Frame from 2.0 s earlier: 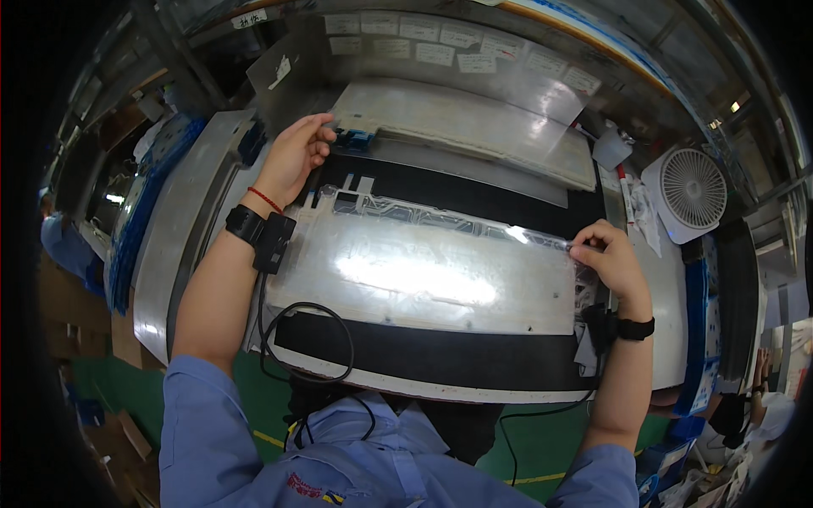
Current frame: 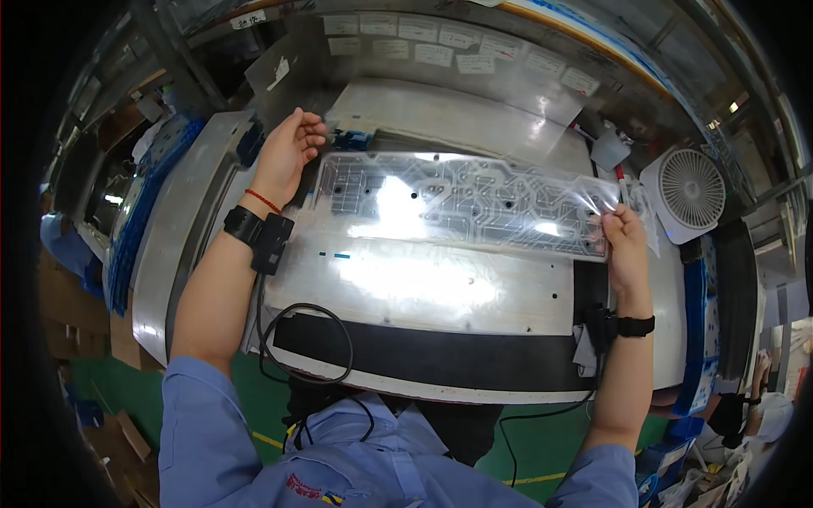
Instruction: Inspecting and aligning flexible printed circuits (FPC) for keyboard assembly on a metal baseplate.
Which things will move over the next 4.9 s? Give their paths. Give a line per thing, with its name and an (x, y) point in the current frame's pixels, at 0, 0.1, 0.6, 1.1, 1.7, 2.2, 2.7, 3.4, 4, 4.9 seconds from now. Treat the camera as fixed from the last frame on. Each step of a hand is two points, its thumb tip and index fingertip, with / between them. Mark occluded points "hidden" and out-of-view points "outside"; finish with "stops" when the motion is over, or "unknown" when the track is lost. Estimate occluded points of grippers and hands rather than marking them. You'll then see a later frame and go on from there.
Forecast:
clear keyboard circuit film: (462, 203) (462, 187) (476, 158) (465, 126) (465, 126) (465, 126) (465, 126) (465, 126) (465, 126) hidden
clear keyboard circuit film: (432, 277) (432, 277) (432, 277) (432, 277) (437, 275) (449, 261) (465, 197) (465, 160) (456, 229) (477, 173)
left hand: (297, 109)/(318, 120) (305, 111)/(325, 122) (326, 123)/(342, 131) (310, 115)/(324, 111) (312, 118)/(329, 113) (313, 118)/(331, 118) (328, 121)/(345, 136) (324, 120)/(336, 126) (299, 106)/(325, 123) (341, 131)/(351, 144)
right hand: (607, 216)/(602, 210) (615, 213)/(610, 208) (625, 207)/(616, 198) (589, 222)/(582, 224) (570, 252)/(565, 236) (586, 233)/(582, 224) (615, 210)/(609, 210) (612, 209)/(603, 213) (604, 217)/(600, 210) (622, 213)/(620, 207)

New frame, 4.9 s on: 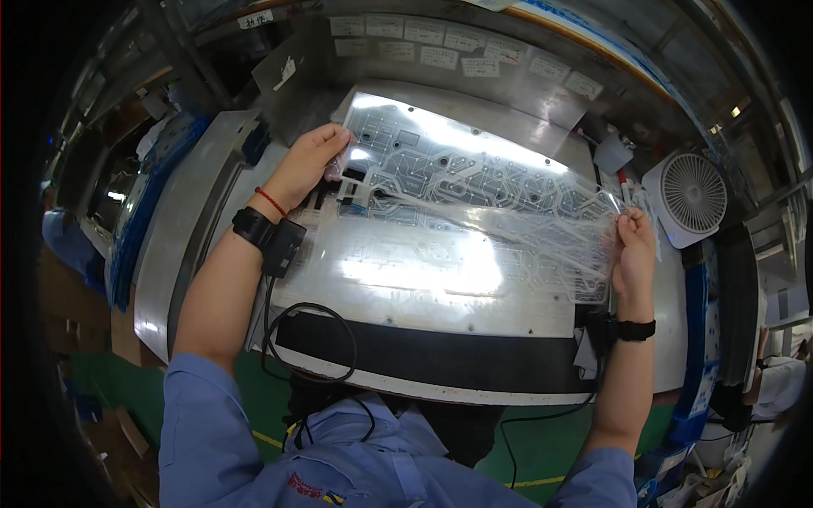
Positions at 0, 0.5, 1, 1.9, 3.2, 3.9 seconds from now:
clear keyboard circuit film: (480, 175) (469, 129) (469, 129) (469, 129) (469, 129) hidden
clear keyboard circuit film: (452, 257) (452, 257) (452, 256) (464, 194) (464, 209) (484, 165)
left hand: (346, 132)/(355, 145) (313, 110)/(329, 107) (316, 113)/(332, 111) (336, 126)/(346, 137) (299, 110)/(318, 123) (338, 127)/(351, 140)
right hand: (623, 216)/(621, 210) (613, 213)/(606, 206) (587, 231)/(587, 225) (617, 211)/(609, 208) (603, 222)/(600, 216) (623, 214)/(618, 211)

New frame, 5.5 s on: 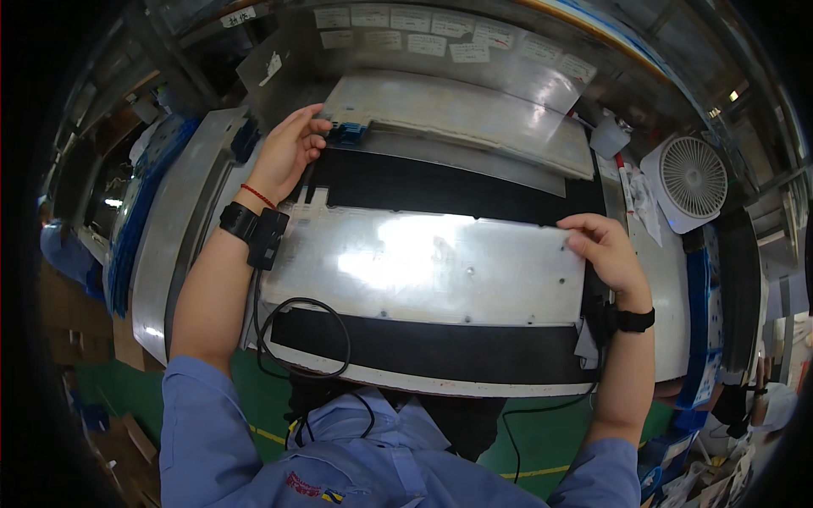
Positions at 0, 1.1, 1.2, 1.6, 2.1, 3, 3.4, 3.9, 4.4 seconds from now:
clear keyboard circuit film: (434, 265) (459, 160) (463, 142) (465, 138) (448, 163) (444, 233) (456, 188) (474, 157) (460, 114)
left hand: (307, 110)/(324, 107) (321, 119)/(334, 121) (315, 116)/(328, 119) (311, 112)/(325, 115) (292, 102)/(325, 110) (287, 100)/(327, 116) (310, 108)/(333, 121) (342, 131)/(351, 146) (308, 107)/(323, 104)
right hand: (569, 238)/(562, 228) (618, 195)/(610, 196) (619, 193)/(611, 195) (620, 196)/(611, 199) (634, 191)/(610, 191) (589, 216)/(587, 200) (610, 204)/(612, 197) (623, 202)/(623, 196) (601, 206)/(599, 191)

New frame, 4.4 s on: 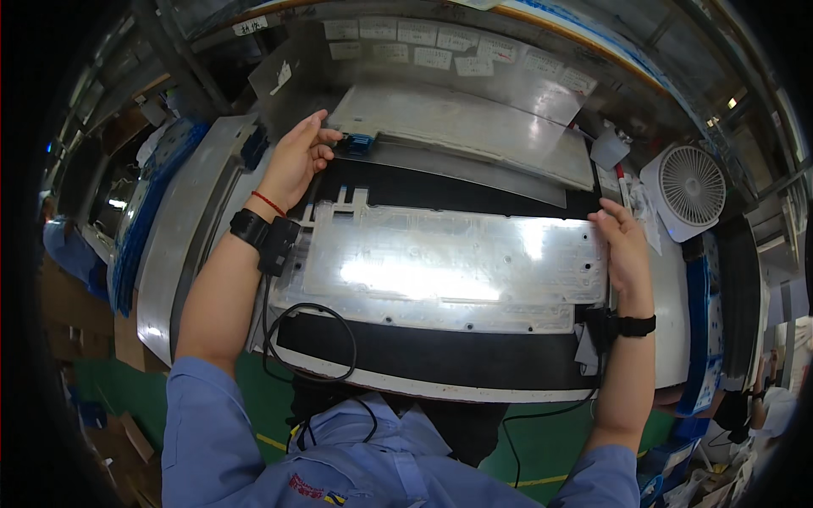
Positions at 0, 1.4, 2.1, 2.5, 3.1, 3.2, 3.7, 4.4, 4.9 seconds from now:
clear keyboard circuit film: (453, 257) (453, 248) (465, 160) (472, 148) (456, 223) (460, 210) (465, 197) (478, 167) (465, 128)
left hand: (316, 117)/(330, 115) (318, 123)/(334, 125) (322, 124)/(335, 131) (304, 113)/(324, 120) (297, 113)/(322, 122) (299, 115)/(320, 123) (321, 128)/(330, 140) (335, 132)/(344, 144) (311, 117)/(325, 116)
right hand: (600, 216)/(598, 201) (598, 218)/(592, 219) (611, 205)/(601, 210) (615, 206)/(604, 209) (601, 218)/(600, 205) (607, 214)/(608, 202) (610, 213)/(612, 200) (621, 209)/(621, 198) (597, 217)/(595, 204)

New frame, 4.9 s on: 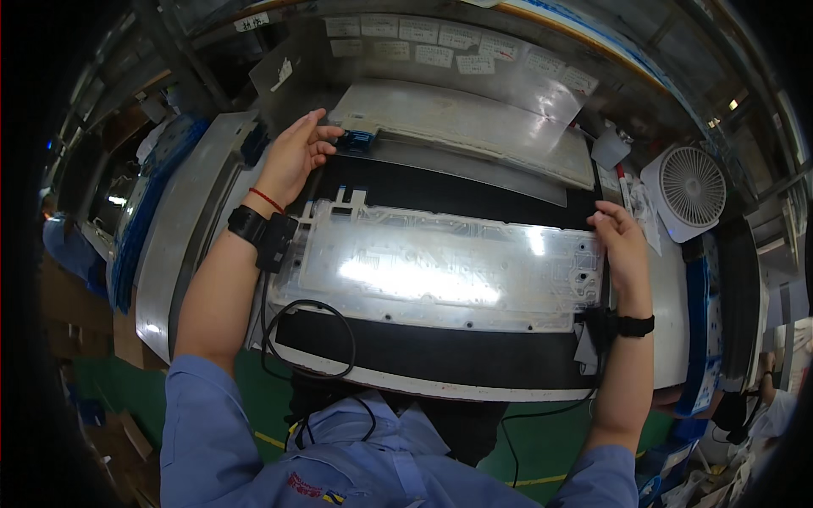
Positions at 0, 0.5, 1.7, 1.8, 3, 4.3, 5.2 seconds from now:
clear keyboard circuit film: (450, 263) (449, 259) (465, 178) (467, 166) (468, 164) (479, 166) (479, 165)
left hand: (313, 113)/(327, 113) (319, 119)/(335, 118) (330, 126)/(342, 132) (328, 125)/(340, 131) (323, 122)/(334, 126) (333, 129)/(339, 132) (333, 127)/(340, 131)
right hand: (597, 216)/(596, 204) (585, 233)/(581, 225) (613, 206)/(606, 205) (614, 205)/(606, 205) (620, 205)/(609, 211) (617, 209)/(620, 191) (617, 209)/(620, 192)

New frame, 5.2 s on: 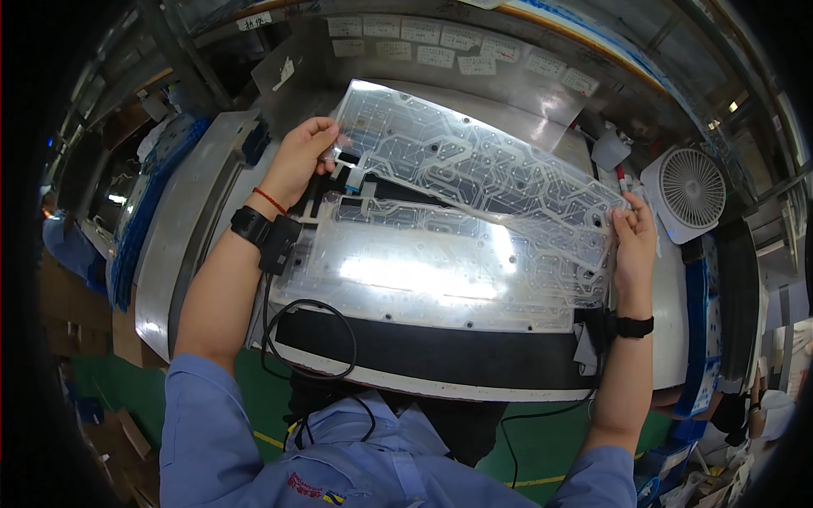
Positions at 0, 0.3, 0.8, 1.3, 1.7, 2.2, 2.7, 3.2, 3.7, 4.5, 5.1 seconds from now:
clear keyboard circuit film: (480, 165) (480, 165) (475, 170) (472, 218) (474, 218) (470, 218) (471, 220) (468, 221) (467, 212) (472, 203) (483, 183)
left hand: (335, 126)/(341, 130) (334, 126)/(341, 129) (324, 121)/(339, 127) (356, 152)/(361, 152) (366, 165)/(366, 165) (341, 130)/(346, 131) (376, 178)/(394, 178) (405, 396)/(409, 393) (318, 117)/(335, 126) (337, 123)/(373, 143) (347, 136)/(359, 148)

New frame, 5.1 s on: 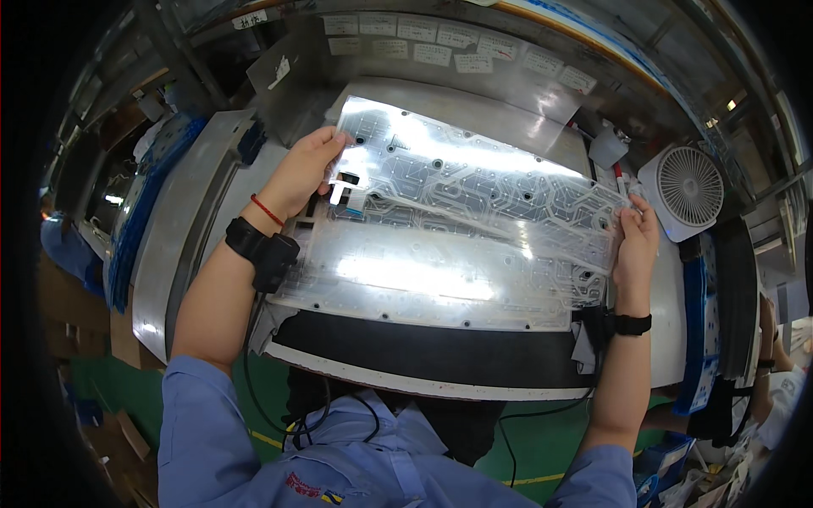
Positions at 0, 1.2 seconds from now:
clear keyboard circuit film: (480, 182) (464, 130)
left hand: (343, 135)/(355, 146) (315, 114)/(332, 113)

